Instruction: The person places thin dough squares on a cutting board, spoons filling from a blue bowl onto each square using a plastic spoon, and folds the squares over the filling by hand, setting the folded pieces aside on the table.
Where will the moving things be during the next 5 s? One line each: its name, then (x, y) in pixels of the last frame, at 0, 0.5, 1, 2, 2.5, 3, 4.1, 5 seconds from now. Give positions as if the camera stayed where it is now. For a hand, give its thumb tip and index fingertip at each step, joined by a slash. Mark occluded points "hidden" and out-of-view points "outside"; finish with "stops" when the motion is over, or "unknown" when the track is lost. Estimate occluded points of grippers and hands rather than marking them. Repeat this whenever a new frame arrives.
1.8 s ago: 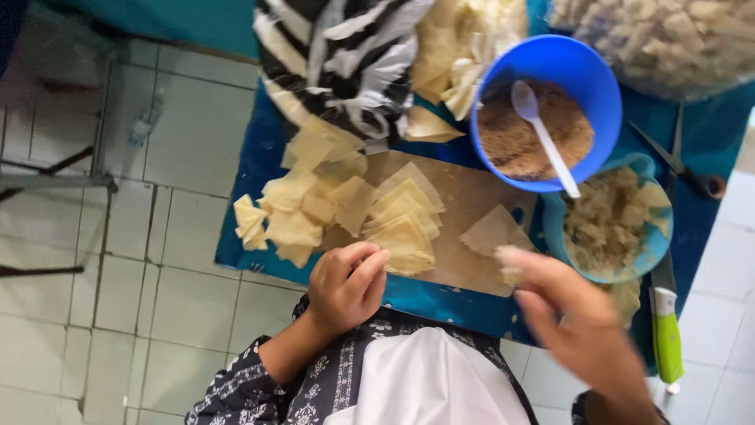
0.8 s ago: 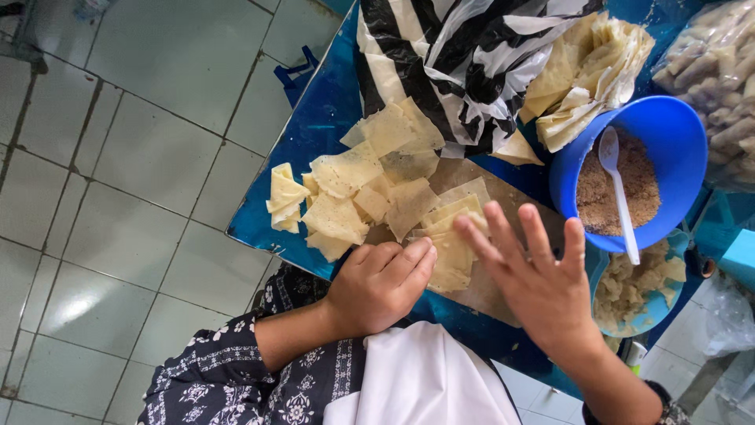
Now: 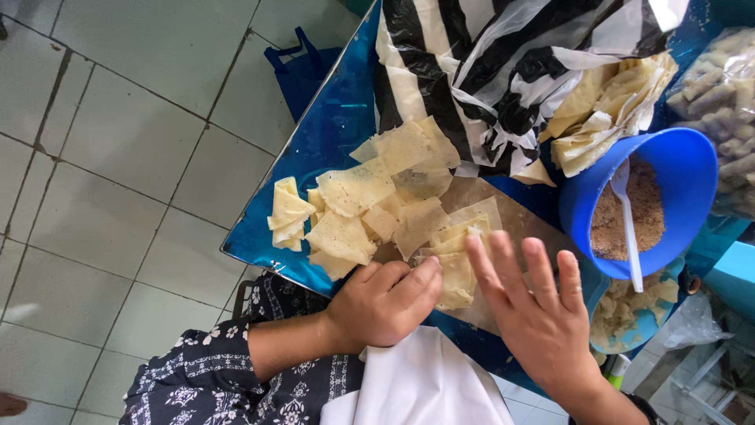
left hand: (425, 293)/(437, 275) (423, 287)/(436, 270) (425, 295)/(442, 271) (434, 309)/(450, 279) (440, 307)/(457, 278) (442, 309)/(459, 279) (471, 325)/(485, 314) (460, 310)/(481, 302)
right hand: (505, 278)/(475, 240) (523, 265)/(516, 208) (502, 259)/(493, 204) (541, 244)/(523, 199) (538, 257)/(519, 218) (548, 266)/(537, 224) (612, 413)/(618, 385) (583, 366)/(614, 361)

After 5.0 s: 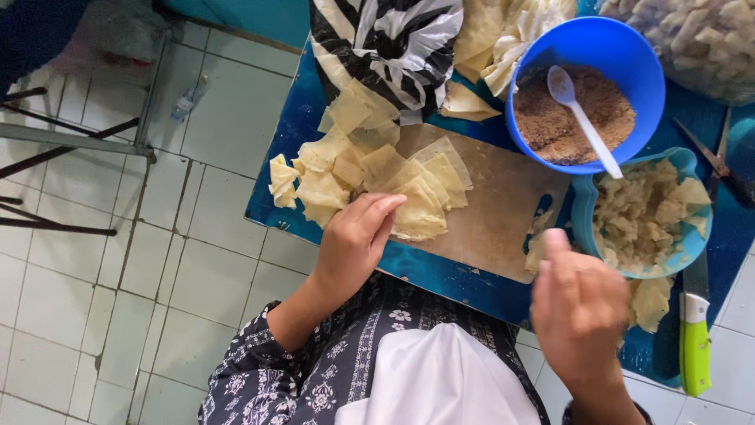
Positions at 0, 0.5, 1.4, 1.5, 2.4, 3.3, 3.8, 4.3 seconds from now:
white plastic spoon: (584, 120) (584, 120) (584, 120) (584, 120) (561, 99) (556, 244) (495, 293) (606, 204)
thin yellow dough square: (416, 211) (407, 210) (477, 244) stops
left hand: (393, 214)/(400, 197) (388, 187)/(380, 184) (376, 205)/(384, 183) (392, 210)/(393, 194) (454, 257)/(457, 241) (448, 259)/(451, 222) (451, 257)/(455, 223) (459, 260)/(466, 240)
right hand: (547, 262)/(554, 233) (435, 225)/(437, 175) (546, 244)/(570, 211) (595, 220)/(628, 192) (611, 91)/(586, 95) (637, 263)/(607, 259) (516, 336)/(508, 331) (626, 250)/(633, 249)

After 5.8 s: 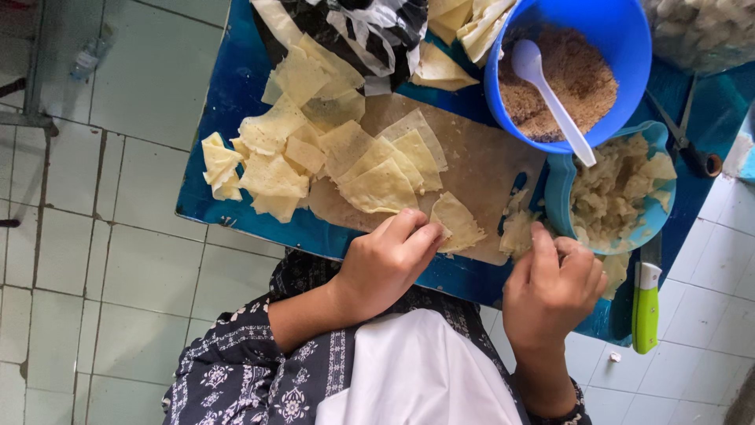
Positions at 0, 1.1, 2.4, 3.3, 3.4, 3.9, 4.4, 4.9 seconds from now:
left hand: (441, 242)/(438, 232) (431, 242)/(439, 220) (421, 246)/(432, 227) (423, 246)/(438, 223) (422, 246)/(437, 223) (421, 251)/(436, 227) (425, 239)/(440, 202) (365, 192)/(346, 140)
right hand: (538, 245)/(539, 222) (462, 240)/(467, 230) (455, 244)/(455, 231) (456, 241)/(460, 230) (454, 241)/(455, 229) (449, 247)/(452, 236) (459, 240)/(461, 204) (460, 220)/(459, 195)

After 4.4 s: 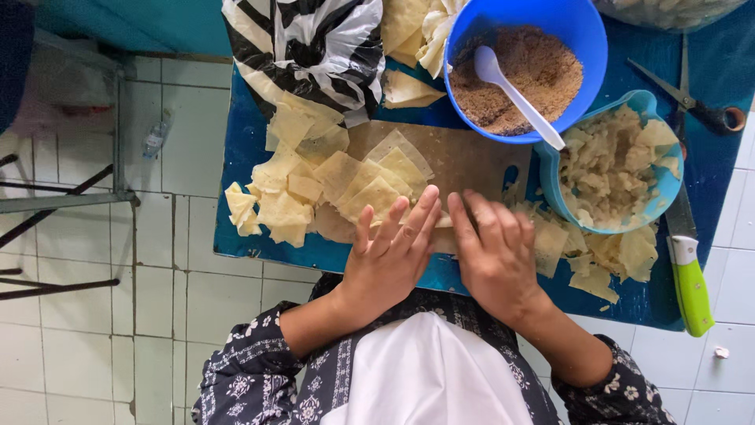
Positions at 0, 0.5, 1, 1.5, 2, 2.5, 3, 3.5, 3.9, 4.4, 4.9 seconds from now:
white plastic spoon: (518, 98) (518, 98) (518, 98) (518, 98) (518, 98) (510, 95) (488, 91) (511, 65) (530, 27) (549, 33) (576, 86)
thin yellow dough square: (444, 220) (433, 209) hidden hidden hidden hidden hidden hidden hidden hidden hidden
thin yellow dough square: (372, 201) (372, 201) (372, 201) (372, 201) (445, 213) (451, 210) stops
left hand: (429, 240)/(435, 202) (364, 205)/(337, 163) (337, 189)/(330, 178) (357, 176)/(349, 172) (416, 228)/(415, 214) (423, 226)/(420, 220) (429, 219)/(416, 213) (428, 221)/(420, 213) (428, 220)/(423, 214) (424, 221)/(418, 217) (426, 227)/(418, 223)
right hand: (463, 236)/(456, 201) (445, 215)/(435, 192) outside (429, 232)/(414, 211) (486, 264)/(471, 227) (530, 137)/(536, 109) (498, 94)/(492, 70) (521, 95)/(523, 80) (536, 3)/outside outside (634, 62)/(618, 72)

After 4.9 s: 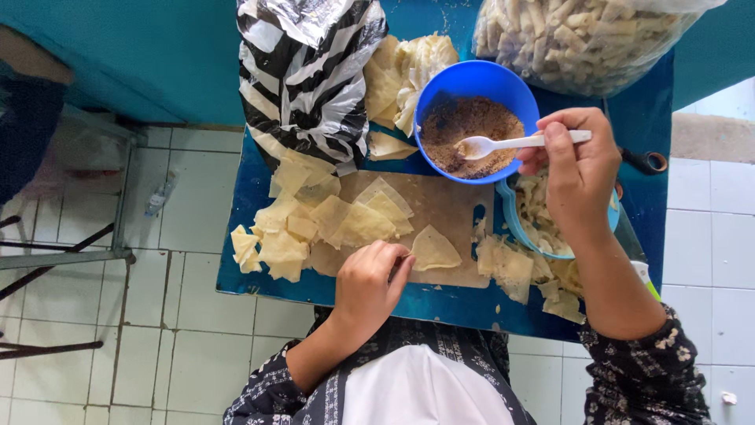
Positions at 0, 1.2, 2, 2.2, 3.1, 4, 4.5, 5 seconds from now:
white plastic spoon: (521, 142) (551, 193) (483, 271) (481, 271) (540, 143) (501, 101) stops
thin yellow dough square: (433, 250) (433, 250) (435, 246) (435, 245) (435, 251) (448, 257) (442, 249) (440, 253)
left hand: (411, 261)/(404, 258) (409, 262)/(400, 259) (412, 262)/(407, 259) (411, 262)/(406, 259) (418, 267)/(416, 259) (425, 266)/(422, 254) (421, 263)/(420, 248) (414, 278)/(422, 255)
right hand: (556, 122)/(547, 130) (603, 184)/(591, 186) (512, 282)/(513, 274) (508, 281)/(509, 272) (607, 164)/(582, 158) (469, 262)/(468, 245) (441, 251)/(443, 242) (455, 282)/(441, 258)

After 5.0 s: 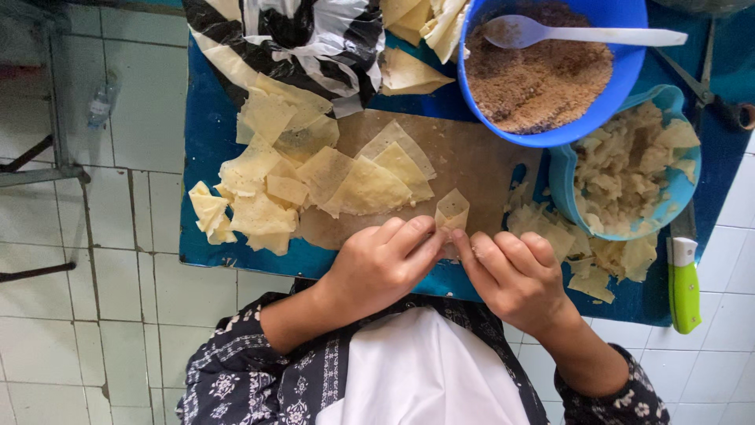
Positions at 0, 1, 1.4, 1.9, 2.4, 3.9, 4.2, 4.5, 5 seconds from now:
thin yellow dough square: (372, 188) (372, 188) (372, 188) (372, 188) (372, 188) (372, 188) (372, 188) (358, 171) (432, 211)
left hand: (428, 254)/(439, 230) (424, 239)/(438, 218) (437, 221)/(430, 215) (437, 233)/(455, 210) (434, 229)/(437, 215) (296, 210)/(277, 174) (311, 189)/(302, 175) (319, 174)/(313, 164) (320, 202)/(323, 173)
right hand: (471, 256)/(459, 232) (457, 236)/(462, 224) (463, 224)/(466, 216) (462, 229)/(462, 214) (459, 232)/(458, 219) unknown

